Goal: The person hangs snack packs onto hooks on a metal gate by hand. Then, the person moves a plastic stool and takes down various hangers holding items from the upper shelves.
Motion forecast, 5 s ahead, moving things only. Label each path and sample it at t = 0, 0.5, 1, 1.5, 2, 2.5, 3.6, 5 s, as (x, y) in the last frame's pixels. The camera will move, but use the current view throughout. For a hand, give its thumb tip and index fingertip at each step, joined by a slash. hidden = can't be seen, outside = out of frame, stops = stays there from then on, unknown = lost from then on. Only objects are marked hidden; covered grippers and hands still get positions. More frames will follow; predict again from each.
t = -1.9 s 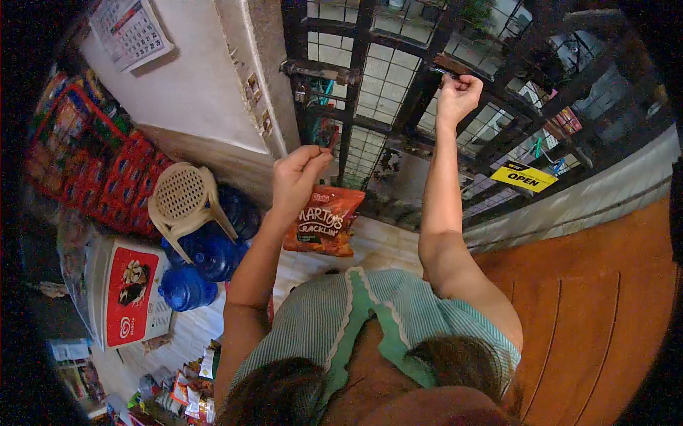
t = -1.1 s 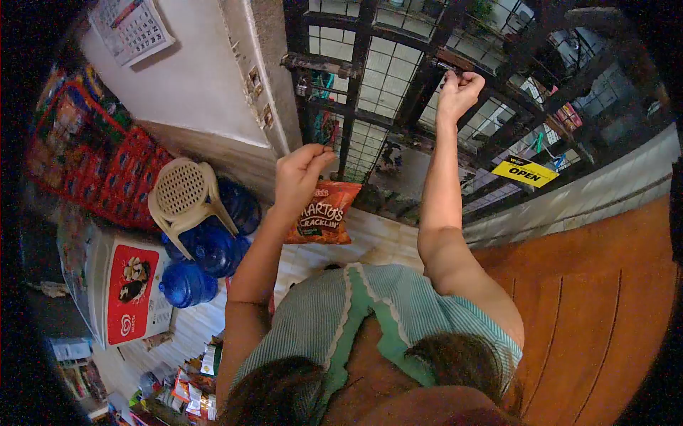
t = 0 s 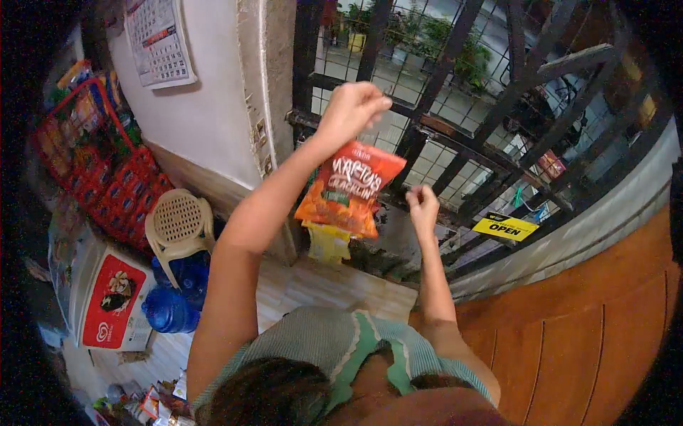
snack strip with orange Marty's and yellow packs: (344, 197) (377, 145) (375, 167) (367, 170) stops
snack strip with white and golden-orange packs: hidden outside outside outside hidden outside hidden (381, 425)
left hand: (389, 102)/(382, 107) (428, 46)/(418, 54) (403, 101)/(386, 70) (238, 381)/(221, 375) outside outside outside (336, 330)/(334, 320)
right hand: (412, 193)/(415, 192) (377, 264)/(377, 261) (375, 272)/(373, 268) (283, 356)/(277, 355) outside outside outside (328, 321)/(327, 312)

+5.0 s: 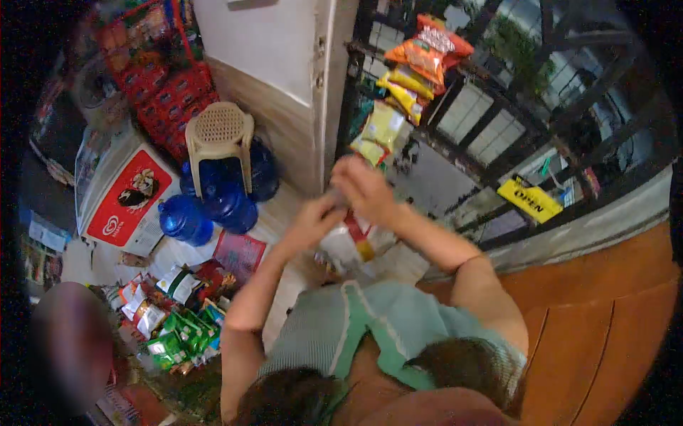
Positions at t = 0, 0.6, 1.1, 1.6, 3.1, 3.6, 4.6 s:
snack strip with white and golden-orange packs: (355, 240) (443, 104) (473, 101) (471, 121) hidden hidden (429, 144)
snack strip with white, green-striped and red packs: (160, 296) hidden hidden hidden (140, 297) (150, 289) (139, 294)
left hand: (342, 213)/(343, 206) (472, 67)/(480, 69) (508, 56)/(508, 54) (510, 62)/(511, 55) outside outside (207, 415)/(195, 413)
right hand: (338, 180)/(339, 172) (495, 34)/(499, 33) (526, 34)/(531, 34) (535, 48)/(544, 41) (125, 340)/(121, 331) (101, 310)/(102, 302) (117, 337)/(116, 332)

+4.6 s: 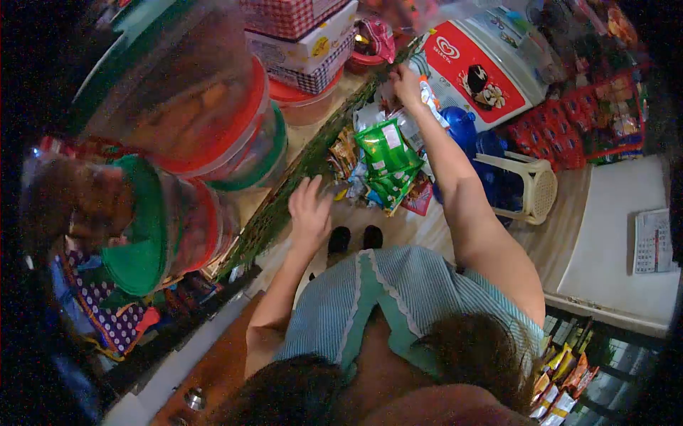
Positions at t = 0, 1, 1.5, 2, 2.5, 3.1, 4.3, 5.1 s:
snack strip with white, green-striped and red packs: (425, 106) (456, 207) (490, 296) (492, 403) (481, 424) outside hidden hidden
left hand: (325, 211)/(328, 196) (400, 194)/(411, 187) (529, 290)/(524, 292) (549, 400)/(530, 413) outside (546, 424)/outside (399, 139)/(397, 130) (361, 145)/(356, 137)
right hand: (392, 72)/(397, 71) (500, 185)/(498, 186) (571, 327)/(572, 327) outside outside outside (429, 137)/(429, 131) (364, 104)/(365, 102)

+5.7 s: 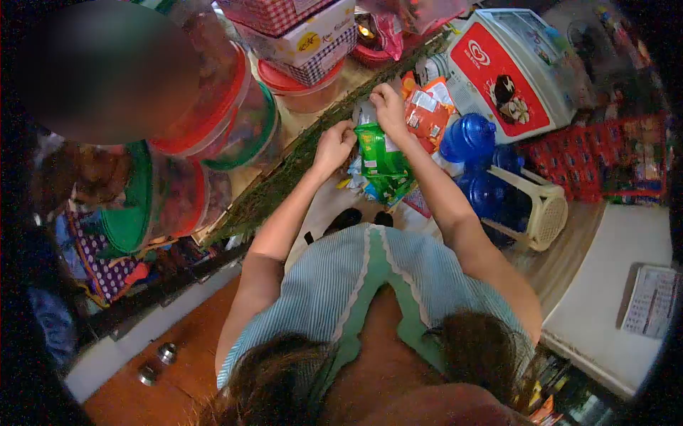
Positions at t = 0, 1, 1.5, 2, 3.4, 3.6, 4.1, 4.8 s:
snack strip with green and light blue packs: (384, 162) (440, 288) (504, 344) (538, 377) (553, 367) stops
snack strip with red-orange and blue packs: (426, 117) (426, 117) (426, 117) (426, 117) (426, 117) (426, 117) (426, 117) (410, 134)
left hand: (353, 135)/(350, 127) (501, 323)/(499, 317) (541, 387)/(539, 383) (576, 410)/(575, 407) (559, 326)/(571, 326) (516, 280)/(526, 272) (392, 234)/(399, 216) (306, 211)/(310, 193)
right hand: (373, 96)/(374, 94) (519, 323)/(519, 320) (555, 399)/(561, 396) (583, 418)/(586, 419) (577, 346)/(581, 345) (542, 303)/(549, 296) (432, 197)/(432, 189) (391, 79)/(396, 76)

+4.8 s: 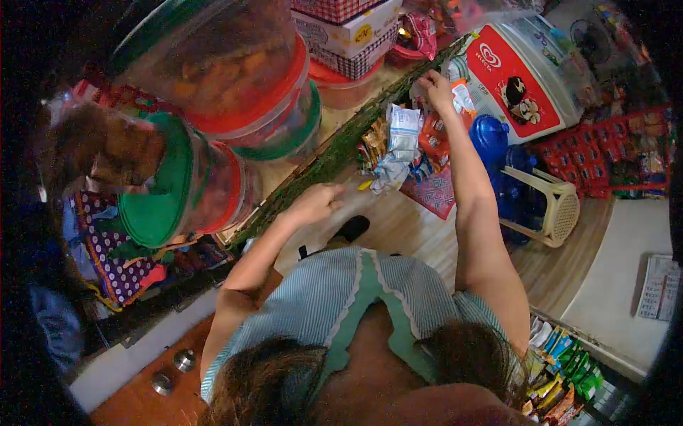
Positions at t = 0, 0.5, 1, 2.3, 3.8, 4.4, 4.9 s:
snack strip with red-orange and blue packs: (435, 133) (443, 143) (486, 239) (541, 394) (556, 386) stops
left hand: (344, 207)/(346, 189) (354, 204)/(358, 189) (476, 210)/(482, 201) (579, 383)/(564, 391) (460, 184)/(458, 176) (388, 155)/(387, 148) (396, 142)/(393, 135)
right hand: (419, 79)/(423, 76) (446, 90)/(446, 90) (543, 226)/(542, 225) (589, 424)/outside (482, 192)/(480, 185) (408, 87)/(414, 83) (409, 71)/(411, 72)

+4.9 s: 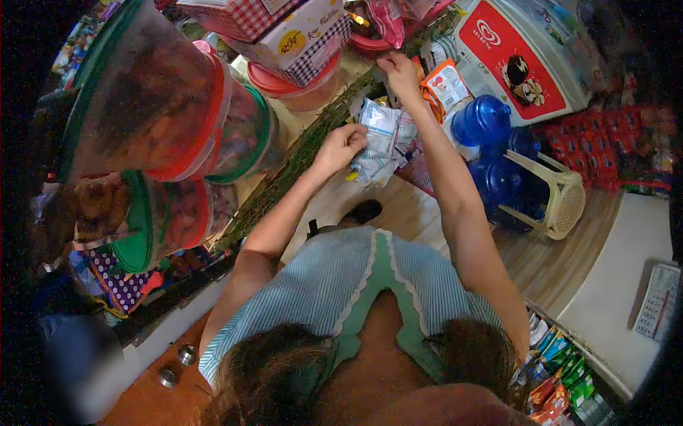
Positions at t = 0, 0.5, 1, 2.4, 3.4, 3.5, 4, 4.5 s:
snack strip with pink-white and dark blue packs: (406, 130) (424, 158) (479, 260) outside hidden hidden hidden hidden
snack strip with pale blue-white packs: (378, 138) (379, 138) (362, 127) (362, 127) (375, 146) (372, 149) (372, 156) (373, 157)
left hand: (366, 141)/(364, 133) (376, 159)/(376, 149) (502, 242)/(494, 248) outside (360, 154)/(362, 146) (352, 147)/(353, 137) (348, 131)/(352, 112) (350, 102)/(348, 95)
right hand: (380, 61)/(384, 60) (443, 122)/(442, 123) (556, 292)/(556, 289) outside (359, 96)/(370, 80) (357, 100)/(367, 89) (355, 101)/(360, 97) (360, 91)/(362, 88)

